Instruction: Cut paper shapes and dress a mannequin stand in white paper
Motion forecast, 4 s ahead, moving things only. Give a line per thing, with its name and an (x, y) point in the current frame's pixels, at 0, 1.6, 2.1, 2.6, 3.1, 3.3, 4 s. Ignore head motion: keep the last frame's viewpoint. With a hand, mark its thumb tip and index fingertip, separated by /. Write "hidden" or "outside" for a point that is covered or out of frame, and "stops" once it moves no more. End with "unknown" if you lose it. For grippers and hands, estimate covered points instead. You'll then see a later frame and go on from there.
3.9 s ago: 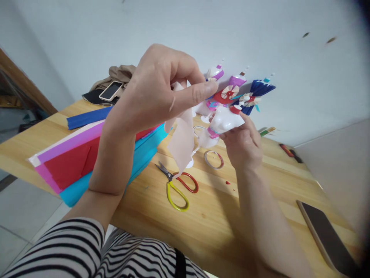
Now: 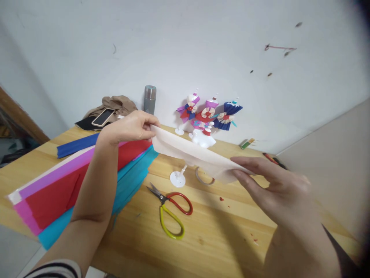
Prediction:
pinkish-white paper strip: (197, 154) (199, 139) (200, 141) (200, 140) (202, 143) (201, 146) (204, 154)
left hand: (155, 135)/(157, 135) (168, 124)/(176, 119) (179, 130)/(183, 112) (195, 136)/(193, 112) unknown
right hand: (235, 168)/(228, 163) (221, 144)/(224, 141) (210, 149)/(222, 134) (201, 153)/(214, 134) (197, 153)/(213, 133) (194, 156)/(211, 132) (194, 158)/(222, 129)

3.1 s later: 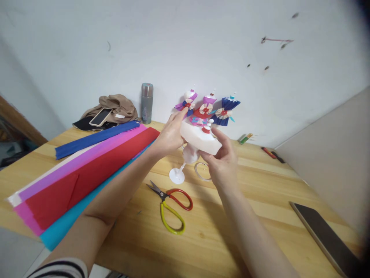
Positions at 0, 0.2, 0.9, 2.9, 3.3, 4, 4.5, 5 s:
pinkish-white paper strip: (199, 139) (199, 142) (201, 150) (206, 147) (207, 143) (211, 138) stops
small white mannequin stand: (191, 153) (191, 155) (192, 157) (195, 155) (199, 153) (203, 154) (198, 156) (194, 151)
right hand: (195, 149)/(210, 129) (192, 153)/(209, 128) (192, 154)/(218, 125) (202, 148)/(223, 125) (205, 146)/(225, 125) (211, 143)/(221, 131) (214, 142)/(211, 136) (223, 140)/(228, 139)

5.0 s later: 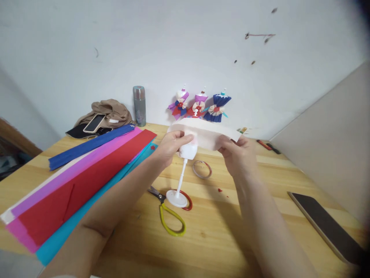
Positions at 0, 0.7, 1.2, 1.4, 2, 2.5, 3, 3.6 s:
left hand: (198, 135)/(193, 140) (198, 136)/(194, 141) (199, 137)/(191, 138) (198, 135)/(193, 138) (198, 135)/(197, 139) (197, 134)/(195, 141) (198, 134)/(198, 142) (200, 138)/(199, 146)
right hand: (216, 137)/(220, 136) (220, 133)/(228, 138) (224, 136)/(232, 141) (225, 136)/(234, 140) (219, 138)/(226, 142) (205, 142)/(211, 139) (202, 142)/(209, 146) (200, 144)/(204, 148)

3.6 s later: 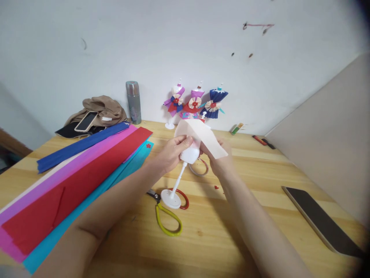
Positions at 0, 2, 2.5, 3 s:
pinkish-white paper strip: (199, 134) (190, 149) (184, 140) (179, 133)
small white mannequin stand: (190, 153) (192, 161) (185, 153) (179, 147)
left hand: (196, 136)/(195, 144) (197, 150)/(205, 162) unknown
right hand: (196, 142)/(199, 146) (194, 145)/(201, 124) unknown

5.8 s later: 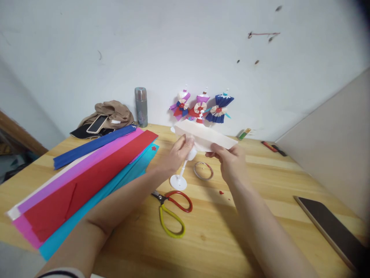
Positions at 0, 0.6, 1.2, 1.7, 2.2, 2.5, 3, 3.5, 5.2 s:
pinkish-white paper strip: (203, 136) (205, 136) (205, 137) (205, 138) (202, 136) (206, 137) (201, 139) (212, 136) (212, 147)
small white mannequin stand: hidden (192, 149) (196, 152) (198, 157) (195, 154) (192, 151) (192, 149) (202, 152) (196, 153)
right hand: (210, 146)/(211, 146) (206, 147)/(209, 144) (203, 144)/(208, 145) (204, 147)/(210, 149) (205, 145)/(209, 148) (213, 145)/(216, 144) (196, 149)/(201, 142) (207, 142)/(210, 140) (201, 144)/(208, 149)

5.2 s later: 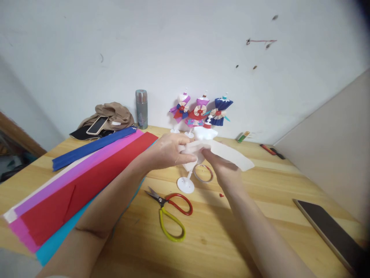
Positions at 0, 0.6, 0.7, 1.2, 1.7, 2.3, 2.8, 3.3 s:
pinkish-white paper strip: (213, 150) (216, 150) (217, 151) (219, 152) (206, 147) (206, 149) (204, 149) (200, 150)
left hand: (194, 158)/(188, 157) (192, 157)/(189, 159) (195, 159)/(189, 160) (195, 163)/(197, 163) (188, 152)/(186, 148) (182, 151)/(181, 144) (181, 148)/(179, 143) (183, 151)/(178, 146)
right hand: (201, 147)/(209, 152) (204, 147)/(209, 150) (202, 148)/(206, 152) (207, 150)/(208, 146) (206, 146)/(206, 146) (205, 149)/(210, 149) (203, 149)/(205, 145) (202, 149)/(201, 150)

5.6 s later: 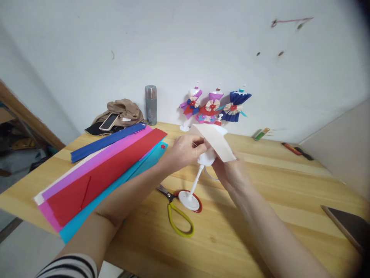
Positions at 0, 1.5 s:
pinkish-white paper strip: (214, 141) (207, 144)
small white mannequin stand: (206, 157) (202, 146)
right hand: (209, 144)/(209, 144) (222, 150)/(225, 140)

